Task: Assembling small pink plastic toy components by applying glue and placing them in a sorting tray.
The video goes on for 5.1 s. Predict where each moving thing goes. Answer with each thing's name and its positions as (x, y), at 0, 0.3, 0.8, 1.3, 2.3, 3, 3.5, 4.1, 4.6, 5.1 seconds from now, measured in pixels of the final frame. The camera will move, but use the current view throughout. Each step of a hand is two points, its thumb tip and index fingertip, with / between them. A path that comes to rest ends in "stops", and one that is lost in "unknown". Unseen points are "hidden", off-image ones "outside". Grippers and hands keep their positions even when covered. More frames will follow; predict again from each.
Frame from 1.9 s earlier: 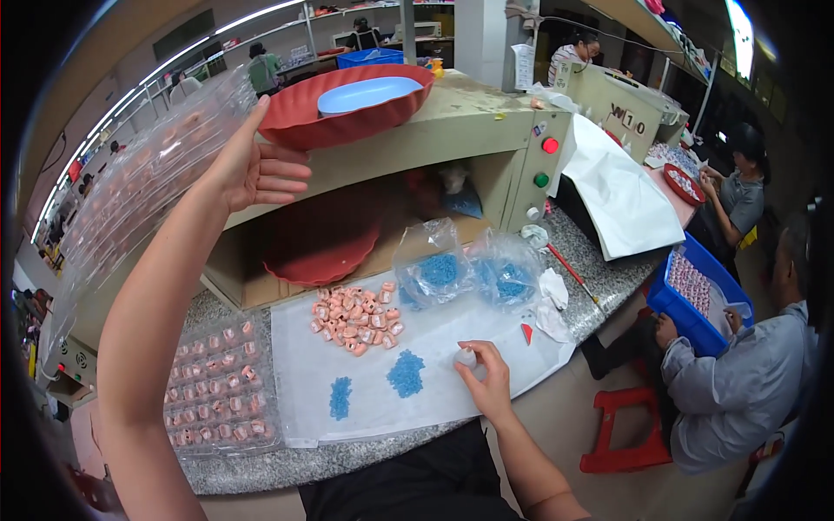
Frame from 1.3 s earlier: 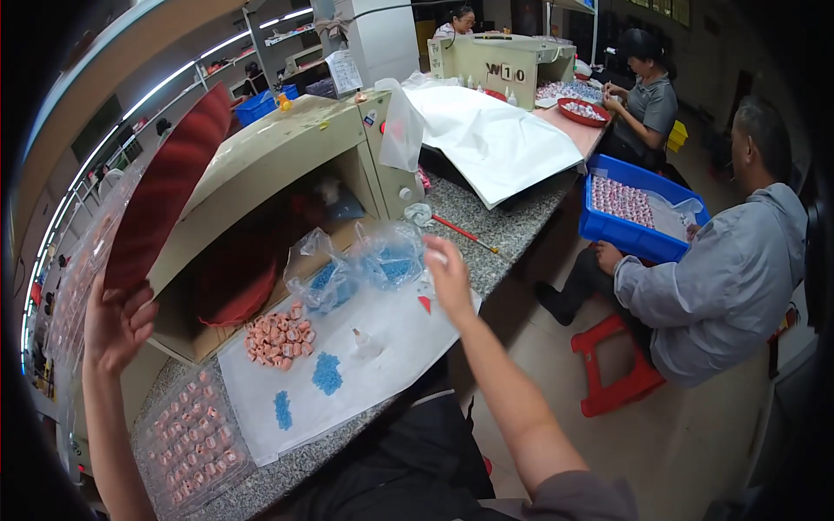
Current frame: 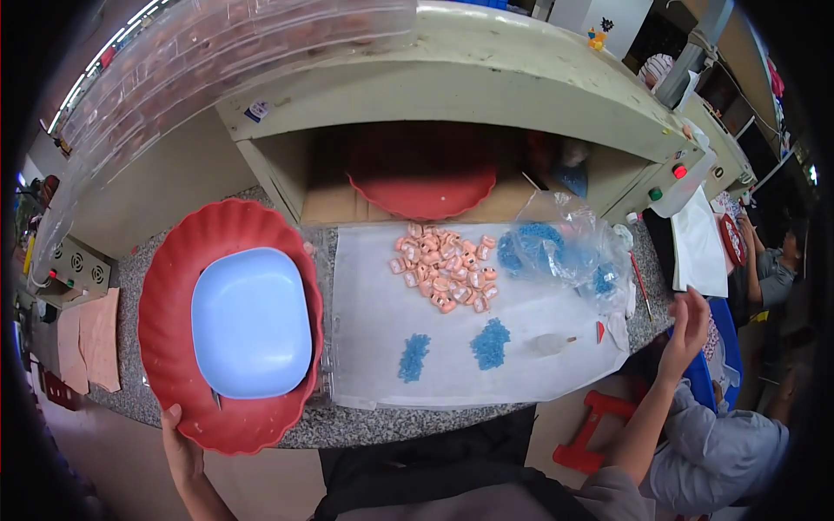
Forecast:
red scalloped plate with blue dish: (231, 326) (285, 294) (416, 250) (430, 213) (368, 345) (353, 289) (416, 161) (366, 179) stops
red scalloped plate with gold emblem: (421, 175) (421, 175) hidden hidden (479, 182) (574, 225) (672, 335) (553, 512) outside (148, 517)
small white glue bottle: (549, 344) (549, 344) (590, 351) (583, 361) (536, 226) (649, 302) (692, 420) outside outside outside
left hand: (171, 403)/(181, 376) (215, 370)/(220, 344) (332, 297)/(341, 291) (407, 282)/(419, 287) (327, 455)/(346, 444) (330, 394)/(342, 390) (402, 175)/(419, 190) (347, 483)/(364, 426) outside unknown
right hand: (681, 300)/(685, 286) (563, 352)/(583, 320) (576, 345)/(580, 335) (577, 356)/(581, 347) (527, 232)/(530, 217) (639, 297)/(645, 286) (686, 412)/(692, 403) outside outside outside

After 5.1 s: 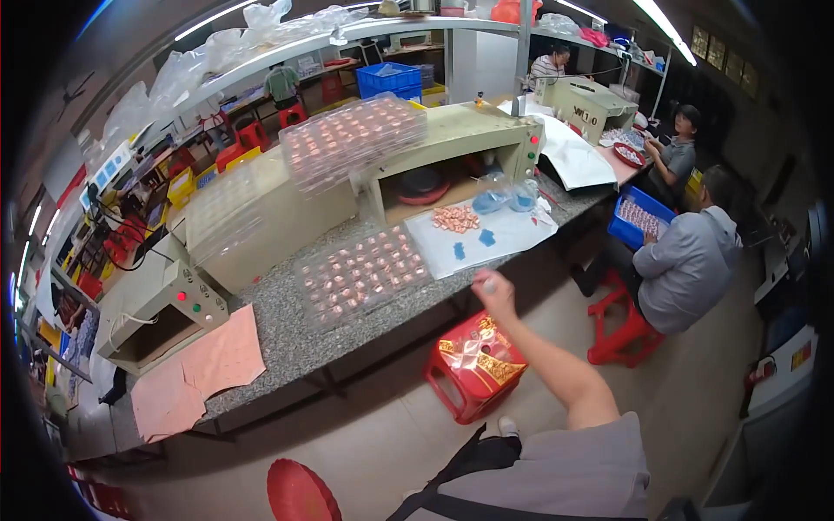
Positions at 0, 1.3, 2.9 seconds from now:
red scalloped plate with gold emblem: (302, 495) (100, 434) (78, 382)
small white glue bottle: (489, 284) (220, 421) hidden
left hand: outside (101, 442)/(105, 440) (83, 396)/(84, 393)
right hand: (479, 286)/(481, 279) (215, 411)/(222, 413) unknown

